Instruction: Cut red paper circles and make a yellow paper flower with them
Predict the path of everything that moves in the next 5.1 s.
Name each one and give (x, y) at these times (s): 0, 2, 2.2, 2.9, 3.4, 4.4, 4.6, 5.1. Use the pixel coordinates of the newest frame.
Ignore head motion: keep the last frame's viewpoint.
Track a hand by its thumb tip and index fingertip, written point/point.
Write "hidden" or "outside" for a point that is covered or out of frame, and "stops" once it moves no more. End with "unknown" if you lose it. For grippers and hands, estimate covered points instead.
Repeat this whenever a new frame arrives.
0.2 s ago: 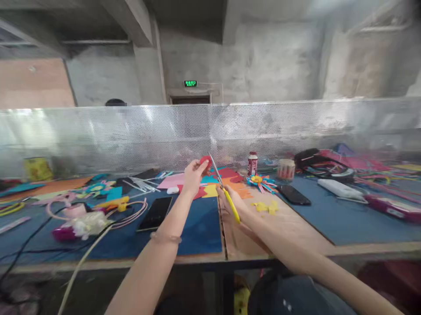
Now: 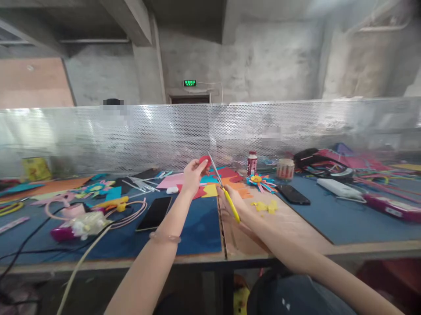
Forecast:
left hand: (207, 161)/(205, 165) (212, 165)/(210, 167) (214, 166)/(213, 168) (214, 163)/(214, 166) (215, 163)/(215, 165) (212, 162)/(211, 167) stops

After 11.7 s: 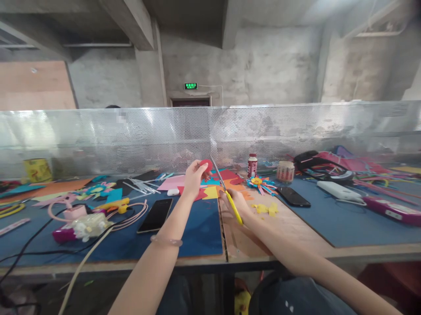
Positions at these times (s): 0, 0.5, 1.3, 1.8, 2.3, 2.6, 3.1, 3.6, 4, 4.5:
scissors with yellow and red handles: (220, 205) (215, 215) stops
red paper circle: (207, 166) (208, 166) (213, 191) (210, 192) (215, 190) hidden hidden hidden hidden hidden
left hand: (208, 164)/(206, 168) (211, 167)/(209, 169) (211, 191)/(213, 193) (210, 192)/(209, 192) (216, 190)/(216, 190) (220, 193)/(224, 191) (222, 188)/(226, 190) (219, 187)/(222, 188) (219, 186)/(221, 187) (222, 196)/(223, 191)

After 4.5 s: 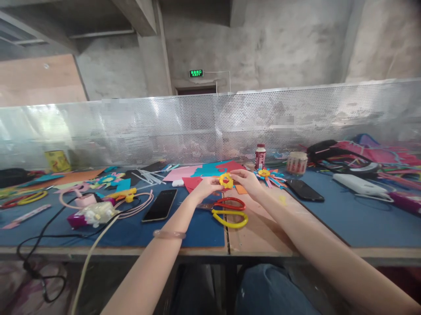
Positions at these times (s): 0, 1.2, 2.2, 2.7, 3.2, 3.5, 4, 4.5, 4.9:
scissors with yellow and red handles: (217, 209) (223, 193) (232, 166) (257, 158) (281, 150) (291, 147) (277, 190) (266, 197) (266, 197)
red paper circle: hidden (205, 165) (225, 181) (243, 200) (251, 188) (257, 179) (255, 155) (273, 160) (271, 164)
yellow paper flower: (226, 181) hidden hidden (237, 186) (237, 186) hidden hidden hidden hidden
left hand: (225, 188)/(226, 183) (204, 165)/(204, 165) (222, 179)/(220, 179) (242, 200)/(242, 203) unknown
right hand: (230, 174)/(229, 173) (228, 198)/(233, 198) (229, 183)/(240, 161) unknown

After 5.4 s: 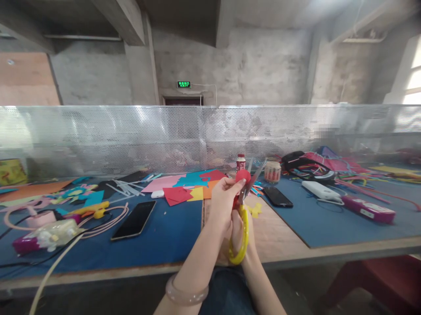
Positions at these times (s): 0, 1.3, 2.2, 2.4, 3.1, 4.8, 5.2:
red paper circle: (243, 179) (238, 175) (235, 174) (232, 172) (229, 171) (234, 170) (236, 171)
left hand: (244, 179)/(236, 186) (238, 176)/(233, 178) (233, 174)/(230, 176) (229, 172)/(227, 174) (225, 169)/(225, 171) (234, 174)/(231, 187) (237, 176)/(233, 189)
right hand: (231, 211)/(228, 205) (231, 214)/(230, 216) (231, 215)/(230, 221) (230, 216)/(230, 223) (229, 216)/(231, 225) (225, 213)/(221, 213) (230, 209)/(224, 214)

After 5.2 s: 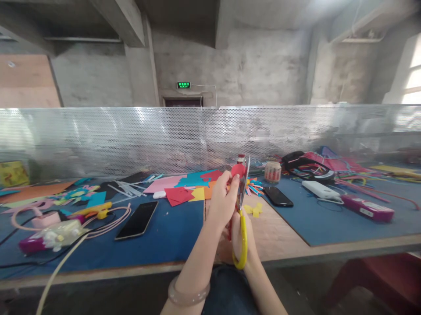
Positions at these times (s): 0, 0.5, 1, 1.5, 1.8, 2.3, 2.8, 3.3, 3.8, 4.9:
red paper circle: (238, 171) (235, 169) (235, 169) (233, 167) (232, 164) (233, 162) (232, 165) (232, 171) (238, 171) (238, 173)
left hand: (238, 176)/(234, 188) (234, 173)/(232, 185) (239, 172)/(235, 185) (234, 170)/(232, 183) (231, 167)/(231, 179) (229, 161)/(230, 172) (230, 164)/(231, 174) (231, 169)/(232, 173) (237, 172)/(234, 173) (238, 174)/(232, 178)
right hand: (232, 209)/(226, 213) (231, 213)/(230, 219) (229, 213)/(228, 220) (230, 215)/(227, 220) (229, 215)/(227, 221) (230, 214)/(230, 224) (233, 208)/(226, 220) unknown

